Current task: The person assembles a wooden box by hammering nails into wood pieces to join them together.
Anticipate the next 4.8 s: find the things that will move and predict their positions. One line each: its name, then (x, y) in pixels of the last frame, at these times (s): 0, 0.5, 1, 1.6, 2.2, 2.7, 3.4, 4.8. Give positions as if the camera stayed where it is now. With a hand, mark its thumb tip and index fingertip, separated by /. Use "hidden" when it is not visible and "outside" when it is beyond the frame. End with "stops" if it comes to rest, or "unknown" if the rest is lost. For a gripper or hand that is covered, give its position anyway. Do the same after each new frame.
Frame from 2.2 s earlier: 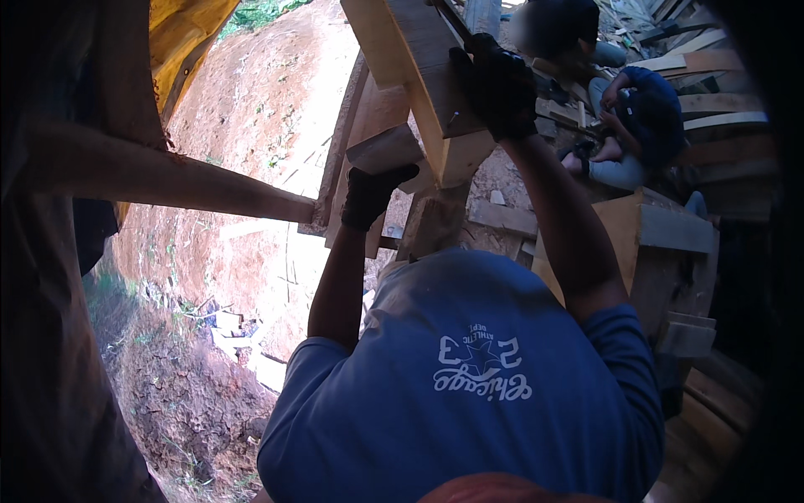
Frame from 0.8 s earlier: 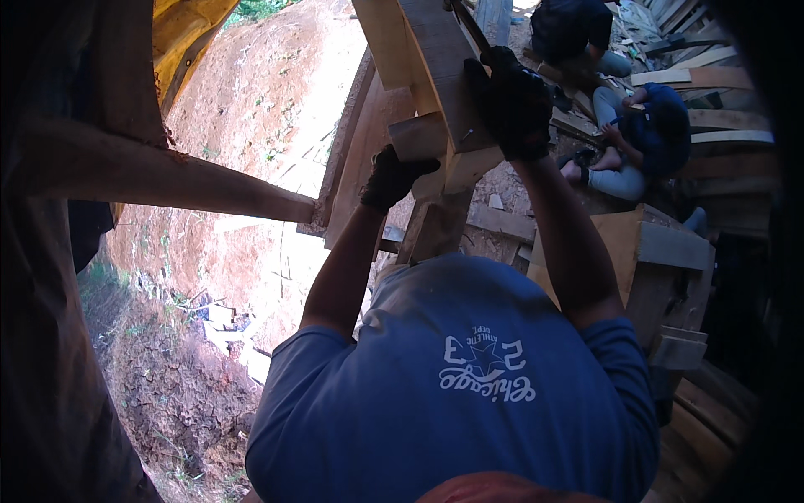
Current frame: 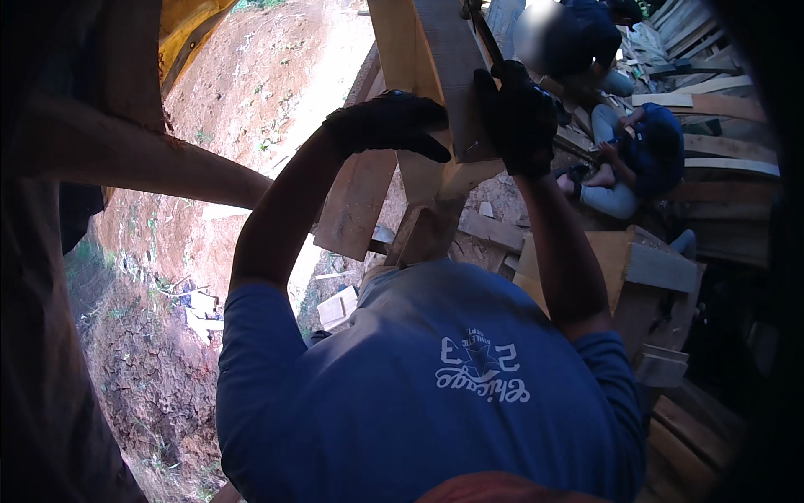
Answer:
hammer: (485, 35) (487, 45) (483, 40) (483, 36) (484, 37) (492, 38) (459, 33) (476, 125)
small wooden board: (436, 141) (440, 149) (437, 151) (436, 152) (437, 151) (426, 163) (456, 163) (462, 171)
left hand: (443, 159)/(443, 125) (471, 180)/(445, 129) (462, 175)/(445, 126) (457, 175)/(443, 132) (461, 177)/(446, 146) (432, 188)/(434, 140) (443, 181)/(438, 158) (447, 188)/(442, 160)
right hand: (483, 77)/(497, 76) (481, 75)/(495, 77) (476, 74)/(493, 78) (476, 75)/(492, 76) (477, 76)/(493, 76) (488, 74)/(503, 77) (501, 68)/(495, 52) (510, 72)/(499, 61)

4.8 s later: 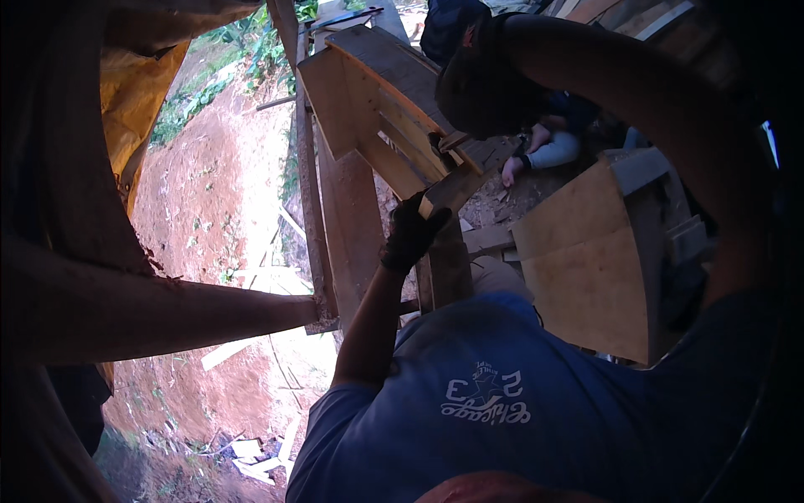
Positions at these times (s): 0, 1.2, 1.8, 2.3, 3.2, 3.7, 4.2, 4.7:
hammer: (455, 140) (452, 146) (502, 89) (476, 155) (409, 305) (409, 281) (382, 352) (436, 295)
wooden box assembly: (383, 111) (376, 114) (397, 113) stops
small wooden board: (450, 192) (438, 198) (441, 197) (434, 189) (424, 198) stops
right hand: (462, 79)/(446, 74) (481, 87)/(449, 75) (507, 121)/(502, 101) (477, 235)/(474, 220) (447, 322)/(449, 303) (456, 339)/(447, 307) (449, 354)/(432, 331) (477, 323)/(477, 303)

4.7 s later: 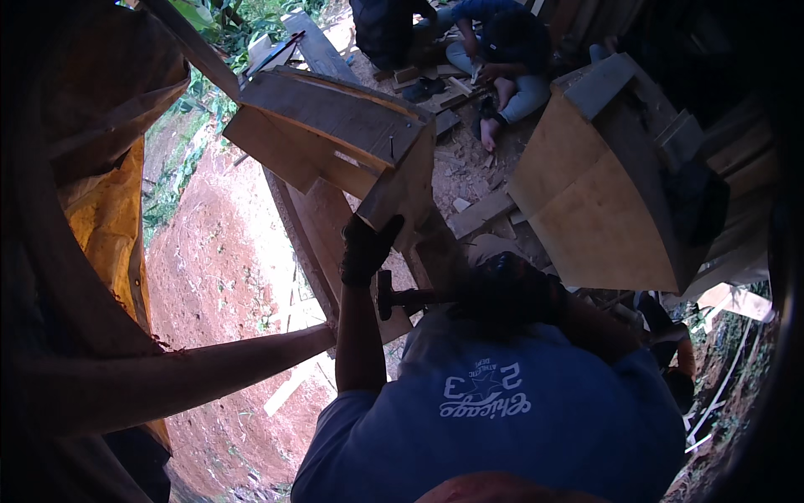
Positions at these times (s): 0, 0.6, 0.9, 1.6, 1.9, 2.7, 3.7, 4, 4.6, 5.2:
hammer: (412, 297) (431, 230) (405, 220) (407, 204) (408, 210) (370, 317) (464, 143) (436, 158) (427, 191) (428, 194)
wooden box assembly: (330, 138) (327, 141) (325, 143) (327, 143) (327, 140) (332, 137) (324, 141) (323, 136) (318, 151) (316, 155)
small wooden board: (384, 201) (369, 213) (360, 218) (361, 220) (366, 216) (383, 202) (388, 202) (386, 198) (352, 232) (349, 245)
left hand: (401, 218)/(378, 196) (387, 232)/(371, 200) (384, 235)/(371, 207) (386, 233)/(370, 208) (390, 231)/(375, 205) (402, 217)/(382, 193) (403, 220)/(381, 199) (396, 218)/(373, 200) (366, 244)/(348, 212) (283, 209)/(283, 185)
right hand: (460, 313)/(458, 292) (433, 249)/(428, 225) (417, 255)/(403, 234) (416, 241)/(406, 223) (416, 243)/(411, 235) (428, 342)/(402, 319) (463, 202)/(458, 176) (433, 161)/(426, 167) (430, 208)/(420, 194) (421, 198)/(418, 191)

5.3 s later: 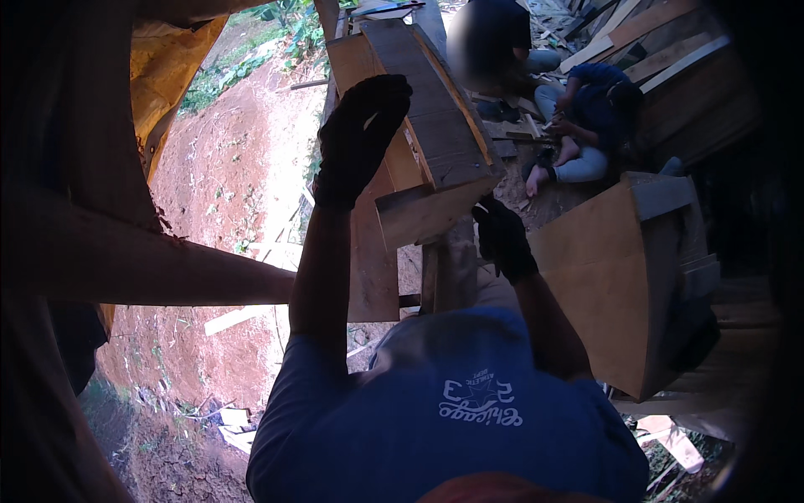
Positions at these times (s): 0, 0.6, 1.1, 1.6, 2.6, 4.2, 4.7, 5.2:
hammer: (482, 206) (484, 212) (552, 191) (492, 172) (561, 167) (487, 181) (582, 129) (499, 183)
wooden box assembly: (412, 123) (418, 132) (413, 140) (399, 138) (409, 138) (408, 139) (404, 141) (420, 142)
left hand: (406, 105)/(403, 81) (495, 107)/(482, 112) (464, 100)/(463, 91) (434, 94)/(449, 95) (452, 105)/(443, 100) (462, 102)/(443, 95) (456, 96)/(439, 95) (467, 98)/(451, 93)
right hand: (477, 214)/(475, 202) (477, 212)/(476, 205) (532, 233)/(533, 216) (492, 202)/(483, 187) (544, 216)/(525, 203) (530, 234)/(526, 193) (547, 220)/(551, 181) (527, 244)/(521, 201)

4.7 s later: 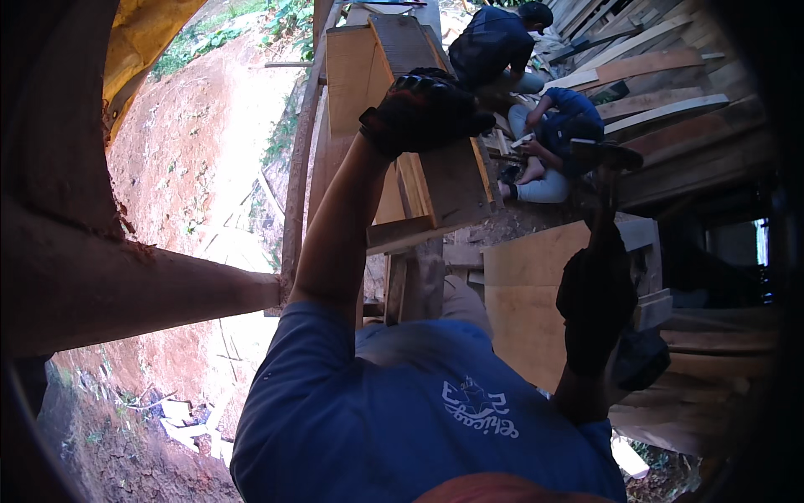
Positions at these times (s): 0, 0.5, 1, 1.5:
hammer: (605, 195) (516, 226) (613, 203) (500, 226)
wooden box assembly: (410, 151) (425, 156) (407, 153) (412, 155)
right hand: (554, 270)/(563, 233) (531, 289)/(536, 249) (550, 275)/(554, 241) (552, 279)/(548, 251)

